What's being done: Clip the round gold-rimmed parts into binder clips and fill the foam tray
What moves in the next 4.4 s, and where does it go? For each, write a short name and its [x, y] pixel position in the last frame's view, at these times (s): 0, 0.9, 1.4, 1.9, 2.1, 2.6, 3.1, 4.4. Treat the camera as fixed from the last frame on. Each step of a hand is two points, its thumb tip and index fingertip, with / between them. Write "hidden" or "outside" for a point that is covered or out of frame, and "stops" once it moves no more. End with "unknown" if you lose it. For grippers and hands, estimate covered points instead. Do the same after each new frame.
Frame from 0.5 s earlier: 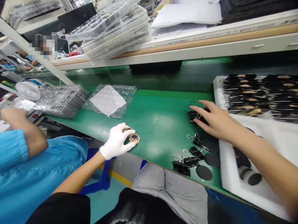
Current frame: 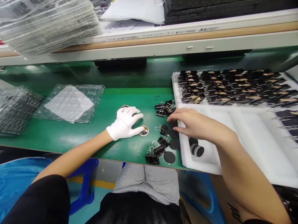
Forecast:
round gold-rimmed part: [125, 108] [127, 112] [126, 110] [131, 113] [131, 116] [141, 118] [182, 94] [152, 115]
black round pad: [173, 124] [173, 124] [165, 117] [141, 116] [140, 119] [145, 118] [182, 94] [158, 117]
left hand: [142, 126]/[142, 116] [127, 117]/[128, 109] [131, 112]/[134, 109] [136, 112]/[141, 110] [137, 116]/[143, 112] [144, 122]/[148, 112] [164, 102]/[158, 103] [154, 109]/[139, 116]
right hand: [174, 125]/[167, 122] [177, 124]/[171, 122] [165, 118]/[162, 118] [151, 121]/[141, 120] [149, 124]/[138, 124] [144, 121]/[144, 111] [183, 92]/[186, 90] [156, 119]/[157, 115]

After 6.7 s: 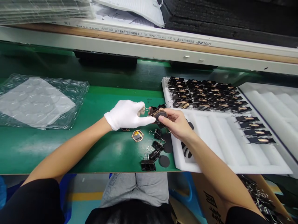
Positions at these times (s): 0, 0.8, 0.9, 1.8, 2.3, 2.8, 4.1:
round gold-rimmed part: [160, 116] [170, 114] [170, 115] [164, 115] [162, 112] [227, 126] hidden
black round pad: [161, 116] [171, 114] [171, 114] [165, 115] [162, 113] [221, 126] hidden
black binder clip: hidden [177, 115] [178, 116] [172, 114] [170, 113] [238, 127] hidden
black binder clip: [153, 111] [155, 113] [156, 115] [159, 113] [155, 112] [214, 124] hidden
left hand: [152, 119]/[139, 116] [151, 119]/[146, 119] [152, 121]/[147, 120] [158, 117]/[153, 116] [154, 111]/[151, 114] [135, 93]/[135, 97] [132, 106]/[134, 103]
right hand: [157, 117]/[153, 115] [165, 116]/[163, 116] [166, 116]/[163, 115] [166, 115]/[159, 114] [162, 119]/[160, 103] [212, 128]/[213, 108] [229, 145]/[216, 138]

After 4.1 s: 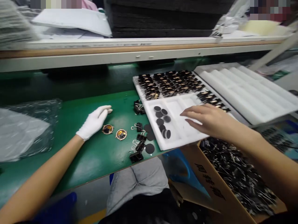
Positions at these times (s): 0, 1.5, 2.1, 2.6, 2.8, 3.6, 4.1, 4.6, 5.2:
round gold-rimmed part: [108, 129] [103, 131] [109, 127] [127, 99] [126, 98] [121, 109] [117, 114] stops
black round pad: hidden [102, 130] [110, 127] [128, 99] [127, 99] [122, 109] [118, 114] stops
black binder clip: [139, 127] [139, 127] [139, 127] [139, 127] [140, 128] [119, 113] [119, 115] [119, 116] [122, 121]
left hand: [107, 111]/[110, 108] [110, 132]/[105, 117] [115, 135]/[111, 118] [132, 125]/[121, 135] [142, 122]/[132, 131] [114, 111]/[114, 122] [116, 115]/[113, 125] [120, 123]/[111, 128] [121, 127]/[112, 133]
right hand: [187, 118]/[180, 116] [112, 131]/[105, 134] [107, 131]/[111, 124] [127, 99]/[127, 98] [127, 99]/[127, 98] [121, 109]/[119, 109] [118, 112]/[117, 112] stops

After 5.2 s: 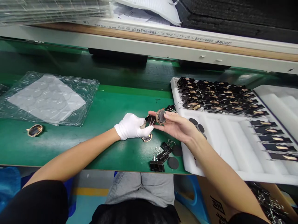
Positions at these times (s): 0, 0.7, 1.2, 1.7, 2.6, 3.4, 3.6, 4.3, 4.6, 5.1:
round gold-rimmed part: [161, 116] [160, 110] [159, 110] [159, 112] [183, 97] [174, 109] [161, 117] [168, 111] [167, 120] [165, 123]
black round pad: [162, 116] [160, 111] [160, 110] [159, 112] [185, 97] [175, 109] [162, 117] [168, 111] [167, 122] [165, 124]
black binder clip: [150, 120] [154, 118] [154, 116] [153, 116] [183, 105] [180, 117] [177, 117] [170, 118] [175, 122] [172, 124]
black binder clip: hidden hidden hidden hidden [176, 139] [159, 104] [158, 109] [156, 112] [157, 119] [159, 123]
left hand: [150, 127]/[138, 129] [152, 128]/[149, 129] [153, 124]/[142, 129] [153, 126]/[142, 130] [175, 162]/[174, 145] [159, 103]/[152, 107] [158, 114]/[151, 117] [155, 115]/[146, 119] [155, 120]/[146, 123] [156, 126]/[145, 126]
right hand: [163, 114]/[157, 114] [161, 110]/[159, 110] [162, 109]/[160, 111] [160, 112]/[157, 110] [191, 89]/[182, 94] [176, 103]/[168, 105] [158, 116]/[156, 113] [163, 112]/[162, 109] [164, 125]/[163, 118] [162, 127]/[163, 127]

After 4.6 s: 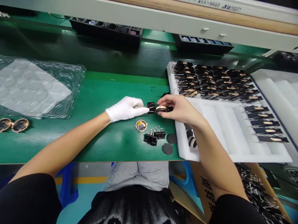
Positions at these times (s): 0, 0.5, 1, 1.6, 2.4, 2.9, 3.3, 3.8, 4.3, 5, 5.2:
round gold-rimmed part: [162, 108] [160, 112] [161, 111] [154, 104] [152, 112] [153, 109] [154, 117] outside [282, 143] [286, 150] [286, 150]
black round pad: [162, 110] [160, 112] [161, 112] [154, 105] hidden hidden hidden hidden hidden hidden hidden
black binder clip: [169, 110] [167, 112] [168, 111] [160, 104] [157, 115] [159, 112] hidden hidden hidden hidden hidden
black binder clip: [151, 108] [153, 112] [154, 111] [148, 104] [146, 111] [146, 109] [148, 115] [290, 133] [269, 141] [273, 149] [273, 149]
left hand: [149, 109]/[139, 113] [150, 115]/[139, 116] [151, 114]/[145, 114] [148, 103]/[148, 101] [155, 117]/[144, 118] [155, 114]/[144, 117] [154, 120]/[148, 120] [141, 91]/[143, 87] [141, 95]/[145, 92] [101, 127]/[106, 118] [68, 137]/[64, 127]
right hand: [158, 113]/[158, 107] [157, 116]/[157, 116] [159, 116]/[158, 115] [159, 99]/[157, 95] [155, 104]/[159, 113] [157, 100]/[158, 110] [158, 122]/[156, 117] outside/[292, 131] [280, 146]/[268, 141] [197, 136]/[188, 134] [163, 129]/[159, 125]

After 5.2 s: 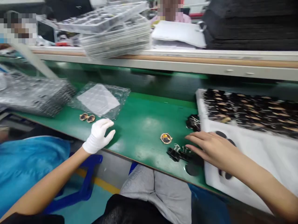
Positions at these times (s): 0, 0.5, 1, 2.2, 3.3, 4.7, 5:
round gold-rimmed part: [166, 138] [166, 138] [166, 138] [169, 124] [174, 127] [194, 124] [181, 131]
round gold-rimmed part: [91, 119] [94, 123] [148, 119] [151, 115] stops
round gold-rimmed part: [84, 116] [87, 122] hidden [142, 113] stops
black round pad: hidden hidden hidden [171, 125] hidden [195, 124] [182, 131]
black binder clip: [173, 154] [173, 154] [173, 154] [173, 154] [173, 154] [176, 120] [177, 123]
left hand: [113, 131]/[112, 123] [95, 126]/[91, 120] [148, 124]/[145, 116] [172, 131]/[176, 109] [172, 132]/[180, 121] [175, 117]/[170, 122] [178, 128]/[169, 126]
right hand: [187, 144]/[183, 140] [168, 150]/[159, 144] [190, 127]/[181, 126] [178, 129]/[174, 128] [175, 131]/[176, 124] [195, 123]/[190, 123] [181, 131]/[180, 131]

